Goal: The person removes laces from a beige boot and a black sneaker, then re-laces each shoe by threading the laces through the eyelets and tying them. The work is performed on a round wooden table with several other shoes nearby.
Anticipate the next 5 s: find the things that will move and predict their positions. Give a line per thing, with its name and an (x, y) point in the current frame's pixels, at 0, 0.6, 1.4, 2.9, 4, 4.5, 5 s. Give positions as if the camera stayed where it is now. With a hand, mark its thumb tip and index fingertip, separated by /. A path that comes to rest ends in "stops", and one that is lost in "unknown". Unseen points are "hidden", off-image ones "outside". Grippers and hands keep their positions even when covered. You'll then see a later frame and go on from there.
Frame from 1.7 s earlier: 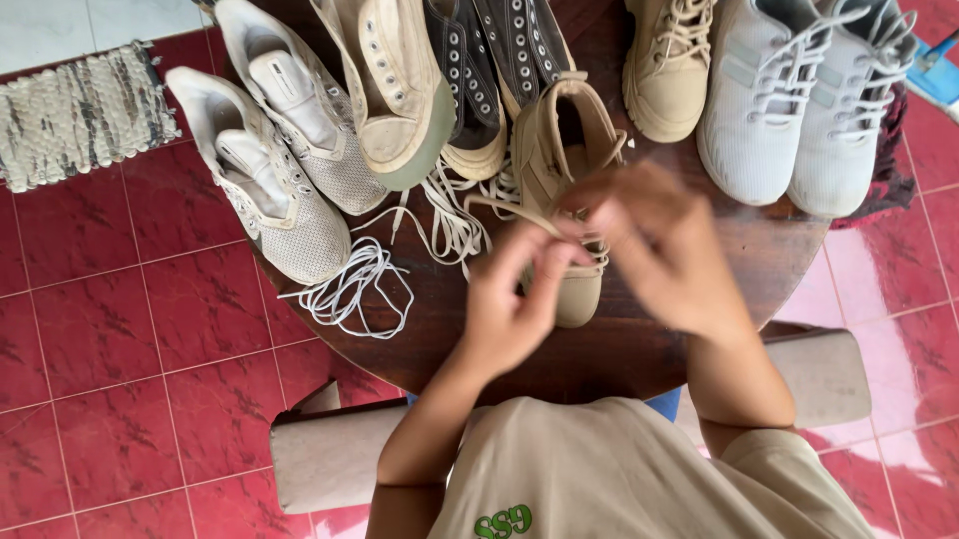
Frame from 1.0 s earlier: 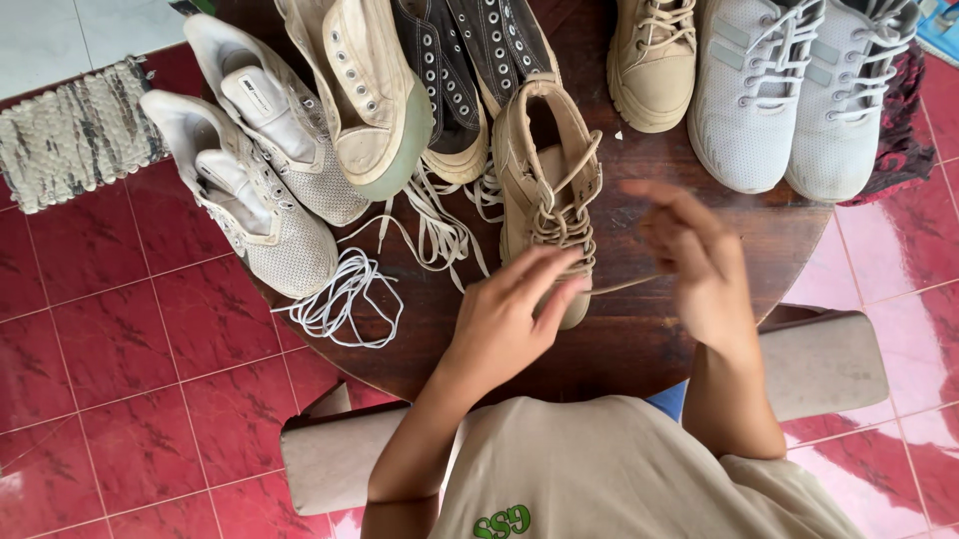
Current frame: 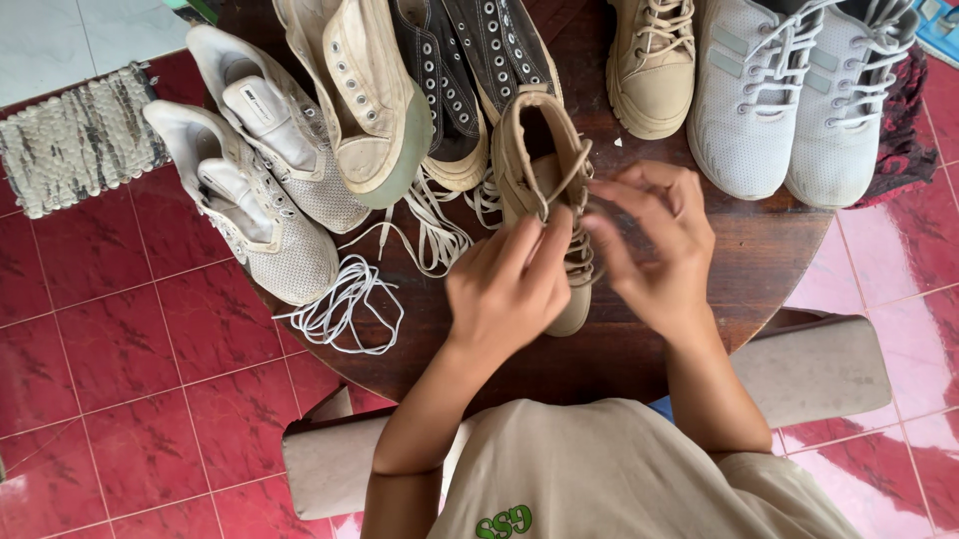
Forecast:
beige boot: (545, 198) (551, 205) (516, 190) (532, 196) (528, 184) stops
beige boot lace: (577, 240) (565, 227) (536, 224) (542, 231) hidden (559, 227) (556, 229)
left hand: (544, 243)/(563, 209) (521, 220)/(544, 172) (512, 235)/(511, 218) (519, 222)/(521, 165) (615, 261)/(602, 203) (571, 266)/(566, 245) (579, 286)/(578, 263)
right hand: (586, 218)/(592, 187) (913, 256)/(821, 242) (516, 286)/(530, 279) (576, 186)/(573, 176) (632, 224)/(632, 212) (658, 276)/(657, 259) (657, 211)/(659, 195)

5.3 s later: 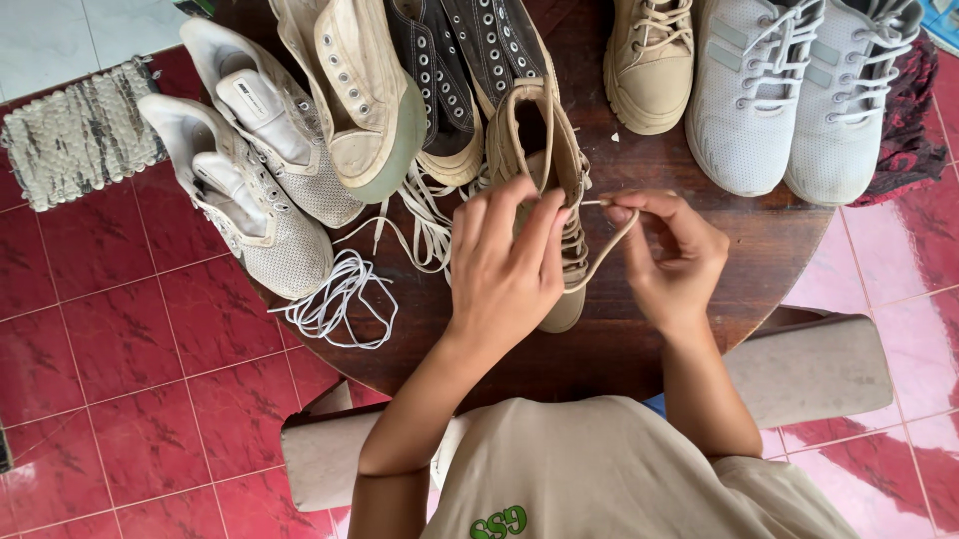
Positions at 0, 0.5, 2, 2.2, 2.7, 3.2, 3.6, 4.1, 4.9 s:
beige boot lace: (575, 240) (577, 236) (551, 232) (551, 232) (552, 234) (551, 229) (558, 229) (565, 235) (556, 222)
left hand: (560, 220)/(556, 196) (550, 224)/(551, 201) (553, 276)/(560, 258) (542, 274)/(546, 261) (548, 290)/(534, 260) (421, 257)/(429, 222) (523, 237)/(512, 219) (549, 268)/(541, 255) (540, 253)/(545, 234)
right hand: (621, 208)/(625, 197) (600, 208)/(597, 186) (572, 280)/(591, 265) (572, 281)/(582, 268) (566, 284)/(563, 275) (654, 215)/(647, 223) (636, 234)/(622, 240) (612, 259)/(614, 251) (558, 257)/(570, 242)

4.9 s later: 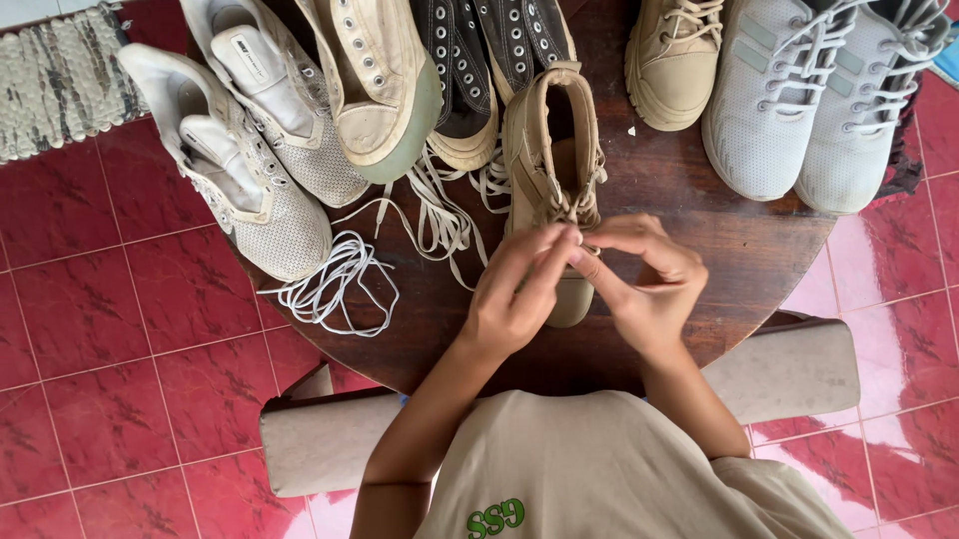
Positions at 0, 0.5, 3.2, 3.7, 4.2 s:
beige boot lace: (574, 214) (565, 228) (545, 43) stops
black canvas sneaker: (524, 37) (524, 37) hidden (598, 127) (611, 242)
flat white shoelace: hidden hidden (529, 174) (500, 169) (524, 180)
left hand: (555, 246)/(566, 227) (546, 233)/(538, 197) (469, 230)/(472, 210) (470, 234)/(481, 198) (491, 209)/(500, 191)

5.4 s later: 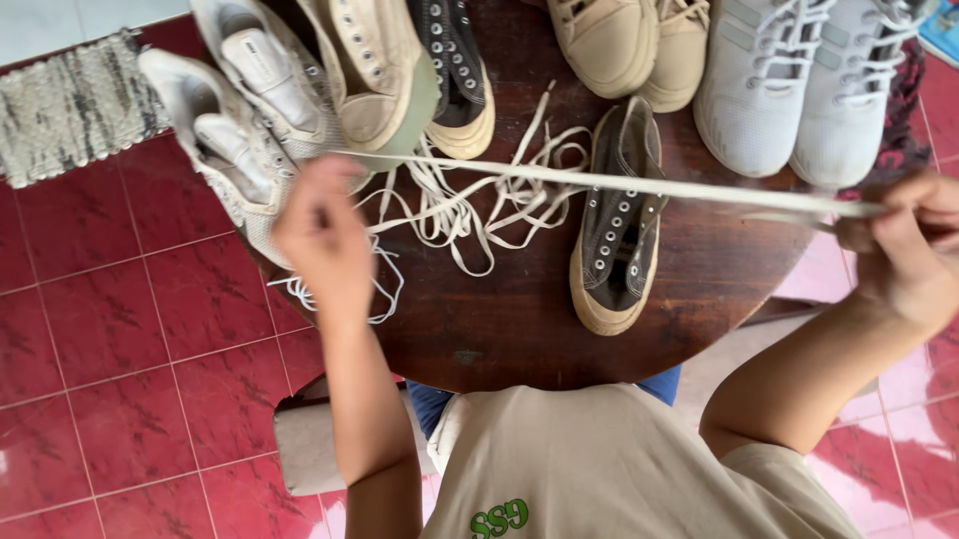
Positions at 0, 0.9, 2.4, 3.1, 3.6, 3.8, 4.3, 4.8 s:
flat white shoelace: (614, 181) (658, 293) (578, 284) (581, 303) (587, 337) (578, 327) stops
left hand: (332, 171)/(353, 172) (591, 314)/(550, 326) (571, 323)/(555, 328) (548, 287)/(556, 275) (550, 299)/(542, 293) (556, 270)/(546, 269) (582, 278)/(579, 268) (582, 285)/(585, 263)
right hand: (887, 212)/(881, 221) (773, 228)/(753, 230) (616, 305)/(608, 305) (620, 286)/(618, 279) (656, 292)/(652, 279) (642, 277)/(647, 273) (632, 273)/(636, 275) (615, 288)/(607, 275)

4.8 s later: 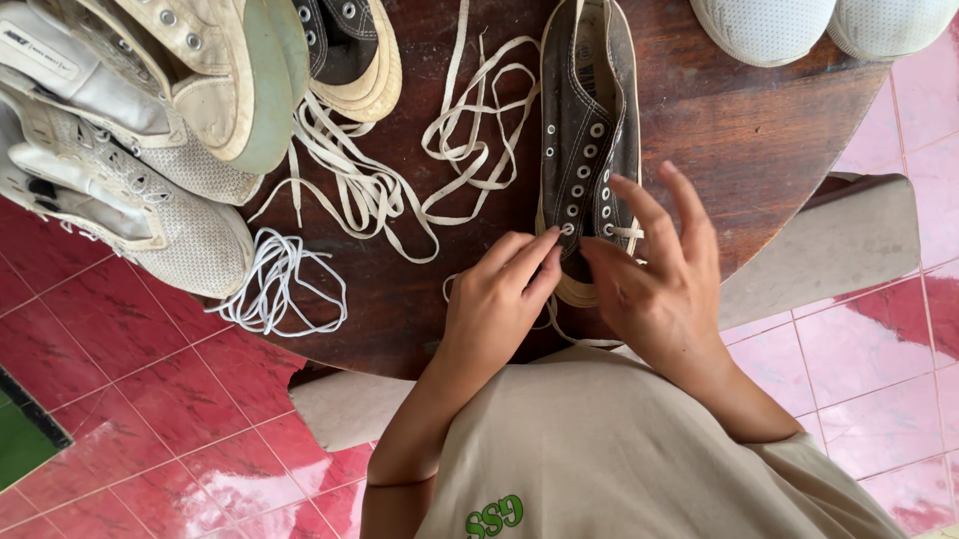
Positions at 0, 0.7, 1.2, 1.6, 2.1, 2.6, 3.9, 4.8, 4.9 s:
flat white shoelace: (554, 319) (557, 327) (556, 327) (558, 327) (557, 332) (557, 340) (551, 336) (555, 329) (555, 329)
left hand: (556, 257)/(555, 230) (566, 261)/(563, 233) (562, 252)/(557, 230) (559, 233)/(560, 211) (553, 229)/(554, 213) (564, 252)/(574, 227) (589, 244)/(585, 228) (590, 241)/(596, 221) (591, 240)/(595, 223)
right hand: (600, 253)/(586, 242) (588, 251)/(581, 238) (579, 250)/(578, 236) (581, 238)/(586, 225) (579, 231)/(578, 219) (617, 220)/(637, 222) (611, 259)/(604, 219) (627, 238)/(647, 233) (625, 236)/(650, 230)

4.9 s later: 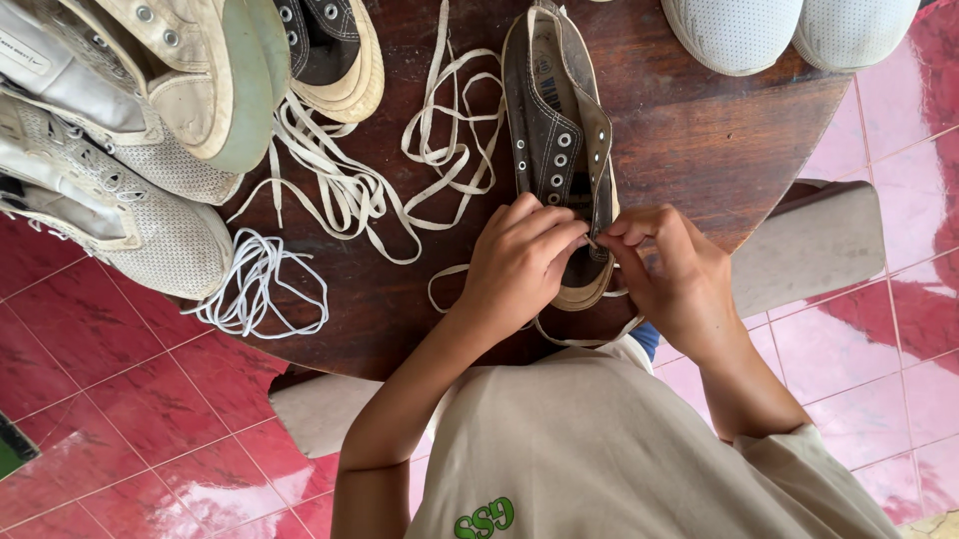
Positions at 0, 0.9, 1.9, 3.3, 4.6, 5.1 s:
black canvas sneaker: (560, 154) (559, 155) (557, 162) (524, 177) (534, 165) (533, 168)
flat white shoelace: (542, 329) (545, 334) (528, 328) (557, 222) (563, 80) (554, 85)
left hand: (576, 243)/(580, 226) (557, 229)/(562, 216) (519, 291)/(522, 264) (538, 331)/(513, 284) (536, 292)/(501, 221) (514, 262)/(526, 236)
right hand: (610, 239)/(634, 232) (586, 240)/(588, 223) (589, 223)/(595, 216) (625, 73)/(572, 45) (664, 1)/outside (535, 271)/(556, 262)

